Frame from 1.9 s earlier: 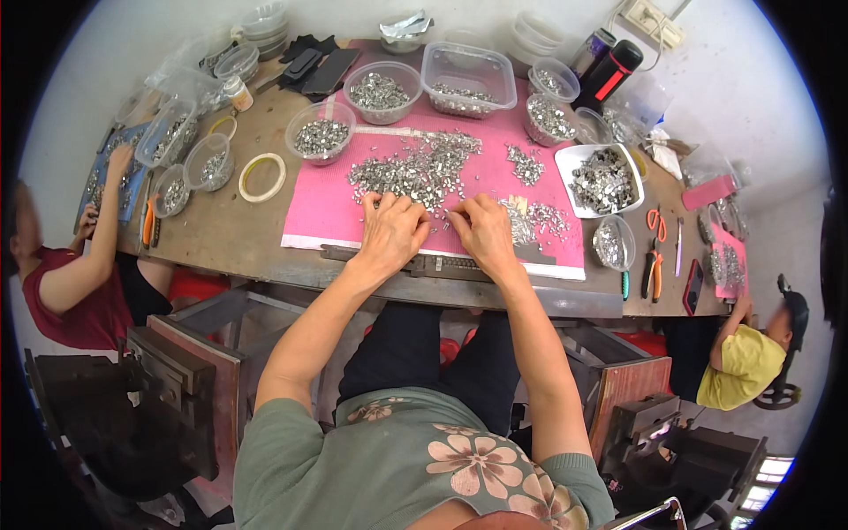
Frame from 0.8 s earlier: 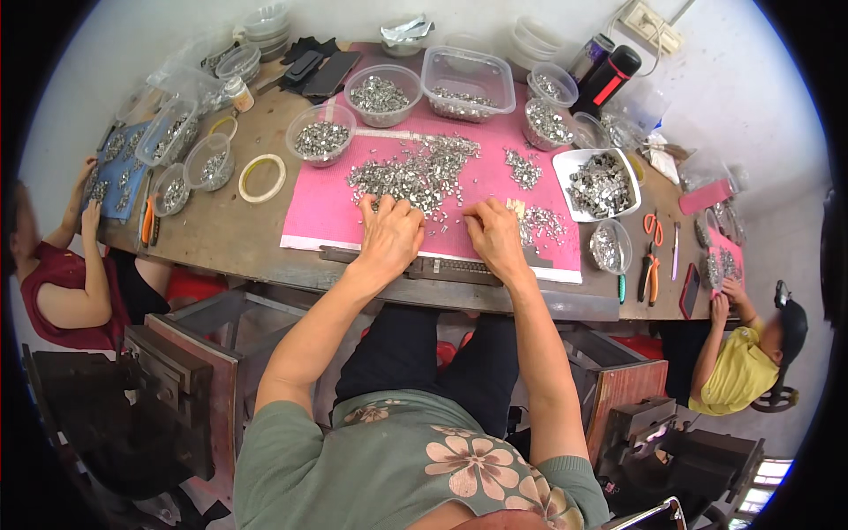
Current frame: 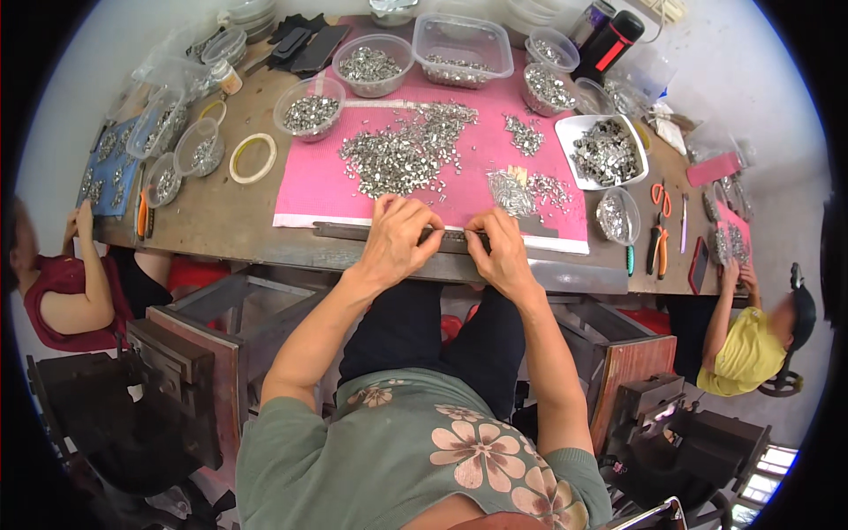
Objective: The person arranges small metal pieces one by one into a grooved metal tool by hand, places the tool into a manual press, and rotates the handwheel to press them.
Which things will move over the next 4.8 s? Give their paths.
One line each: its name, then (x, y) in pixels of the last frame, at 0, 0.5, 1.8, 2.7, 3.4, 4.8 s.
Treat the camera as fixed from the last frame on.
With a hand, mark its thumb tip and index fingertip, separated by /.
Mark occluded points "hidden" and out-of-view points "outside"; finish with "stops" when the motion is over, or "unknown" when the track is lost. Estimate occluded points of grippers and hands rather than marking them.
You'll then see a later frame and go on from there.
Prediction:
left hand: (437, 232)/(434, 227) (404, 187)/(404, 182) (438, 238)/(437, 231) (430, 229)/(432, 222) (438, 225)/(436, 217) (454, 197)/(449, 193)
right hand: (470, 232)/(471, 228) (441, 175)/(440, 173) (461, 200)/(463, 194) (451, 230)/(452, 223) (462, 231)/(462, 228) (463, 239)/(466, 233)

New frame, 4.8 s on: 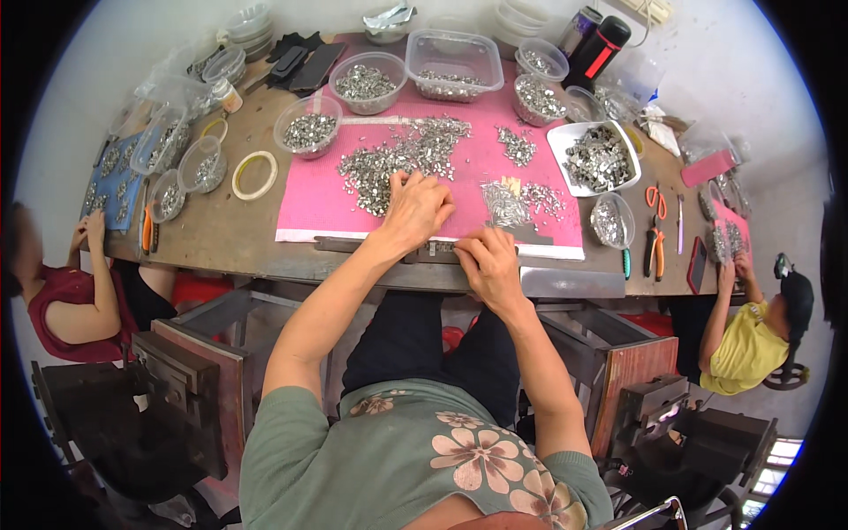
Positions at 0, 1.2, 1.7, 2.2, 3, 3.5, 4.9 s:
left hand: (450, 209)/(445, 206) (451, 252)/(451, 245) (449, 204)/(445, 174) (438, 194)/(439, 187) (450, 219)/(448, 214) (454, 250)/(452, 241) (444, 183)/(442, 179)
right hand: (459, 250)/(461, 244) (487, 240)/(488, 232) (463, 202)/(452, 178) (469, 200)/(468, 195) (481, 249)/(483, 244) (472, 252)/(473, 245) (481, 248)/(480, 240)

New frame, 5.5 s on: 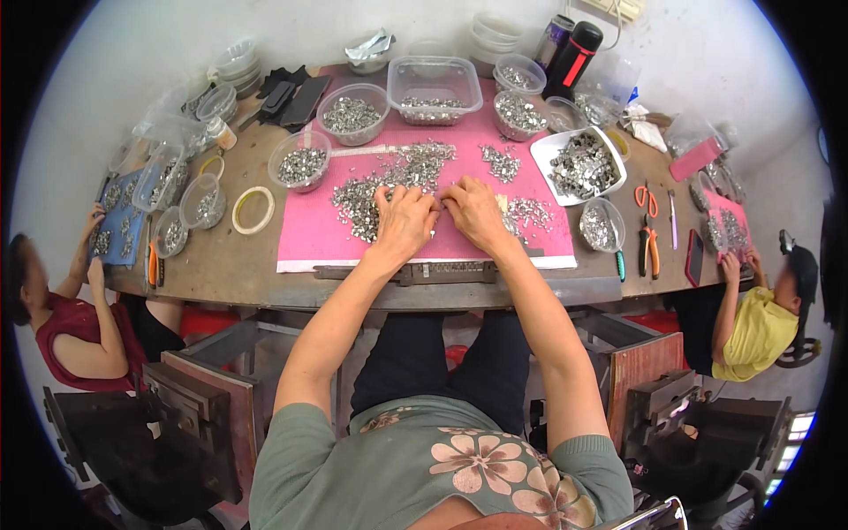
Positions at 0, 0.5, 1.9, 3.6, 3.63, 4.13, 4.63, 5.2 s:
grooved metal tool with hinged cover: (433, 272) (433, 272) (433, 272) (433, 272) (433, 272) (439, 279) (471, 273) (487, 281)
left hand: (436, 215)/(433, 209) (440, 231)/(439, 225) (455, 266)/(450, 258) (435, 267)/(431, 264) (435, 267)/(432, 263) (385, 279)/(376, 268) (395, 301)/(392, 272) (445, 286)/(454, 266)
right hand: (446, 201)/(446, 197) (463, 218)/(466, 214) (479, 265)/(481, 258) (480, 261)/(482, 258) (479, 263)/(480, 260) (475, 266)/(481, 258) (505, 253)/(513, 244) (493, 292)/(494, 290)

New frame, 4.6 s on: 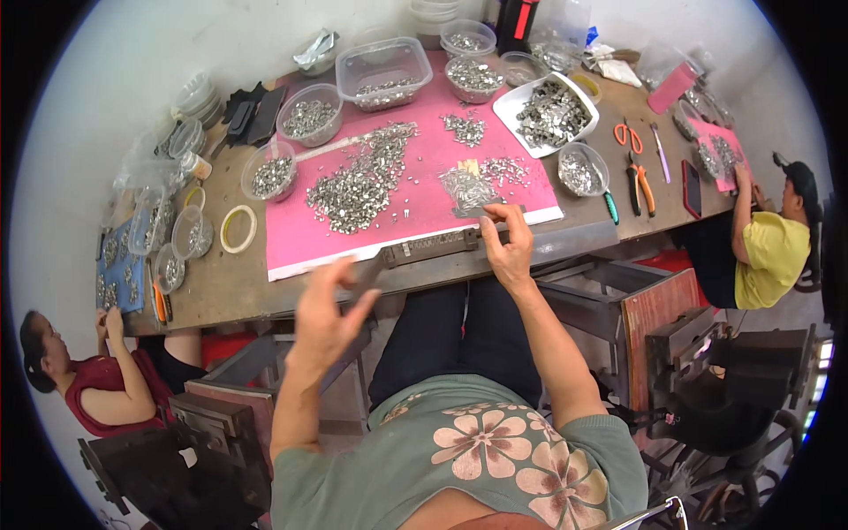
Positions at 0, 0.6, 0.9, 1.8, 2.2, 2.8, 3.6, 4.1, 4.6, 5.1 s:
grooved metal tool with hinged cover: (427, 248) (453, 253) (436, 252) (439, 258) (437, 246) (433, 250) (406, 257) stops
left hand: (375, 292)/(364, 264) (428, 266)/(430, 244) (430, 261)/(430, 242) (435, 270)/(435, 251) (433, 260)/(428, 234) (434, 262)/(427, 236) (392, 221)/(385, 216) (387, 228)/(384, 224) (398, 255)/(396, 252) (404, 257)/(400, 253)
right hand: (479, 220)/(485, 209) (476, 261)/(476, 260) (473, 151)/(470, 148) (480, 119)/(483, 117) (463, 244)/(464, 237) (462, 251)/(460, 243) (408, 220)/(411, 216) (409, 219)/(409, 215) (396, 213)/(402, 209) (389, 213)/(393, 204)

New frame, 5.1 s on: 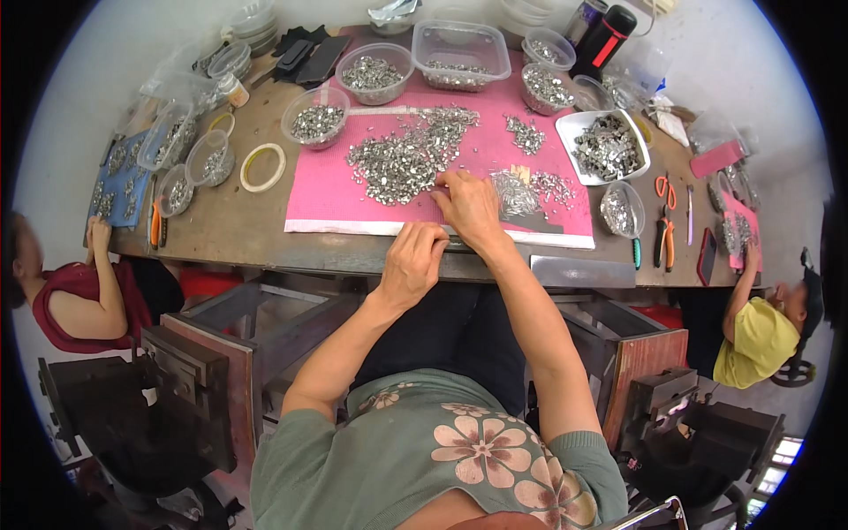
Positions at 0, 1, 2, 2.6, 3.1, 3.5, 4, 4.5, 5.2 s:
right hand: (435, 193)/(441, 186) (435, 193)/(443, 189) (463, 241)/(466, 237) (458, 243)/(461, 238) (459, 247)/(459, 240) (457, 250)/(459, 244) (460, 247)/(462, 243) (463, 244)/(464, 238) (462, 253)/(458, 244)

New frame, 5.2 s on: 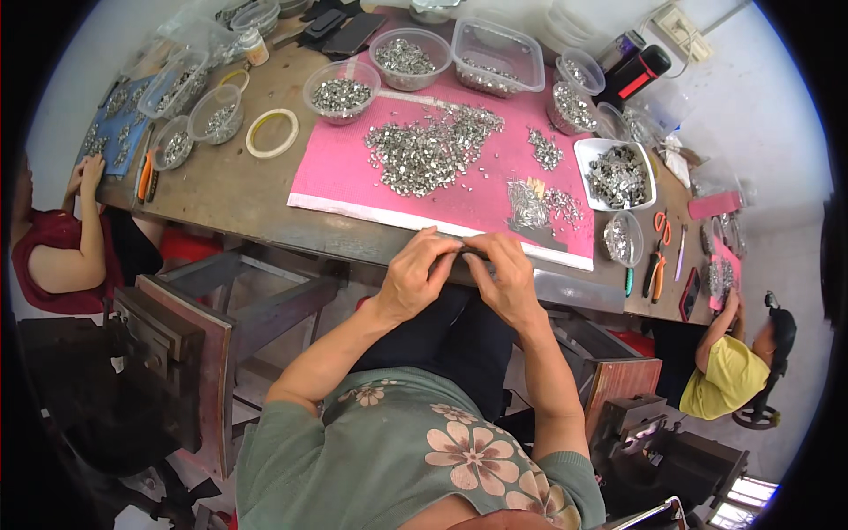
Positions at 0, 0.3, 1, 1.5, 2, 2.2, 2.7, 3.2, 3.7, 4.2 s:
left hand: (448, 251)/(454, 241) (456, 255)/(462, 235) (450, 250)/(451, 217) (450, 242)/(451, 216) (420, 120)/(422, 113) (422, 120)/(418, 114) (420, 138)/(417, 134) (452, 207)/(458, 199) (452, 219)/(457, 212) (446, 209)/(451, 206)
right hand: (471, 255)/(469, 244) (472, 255)/(474, 248) (476, 246)/(479, 241) (477, 247)/(477, 239) (494, 133)/(489, 129) (457, 122)/(454, 119) (477, 193)/(480, 194) (485, 220)/(488, 215) (497, 221)/(499, 216) (499, 250)/(503, 246)

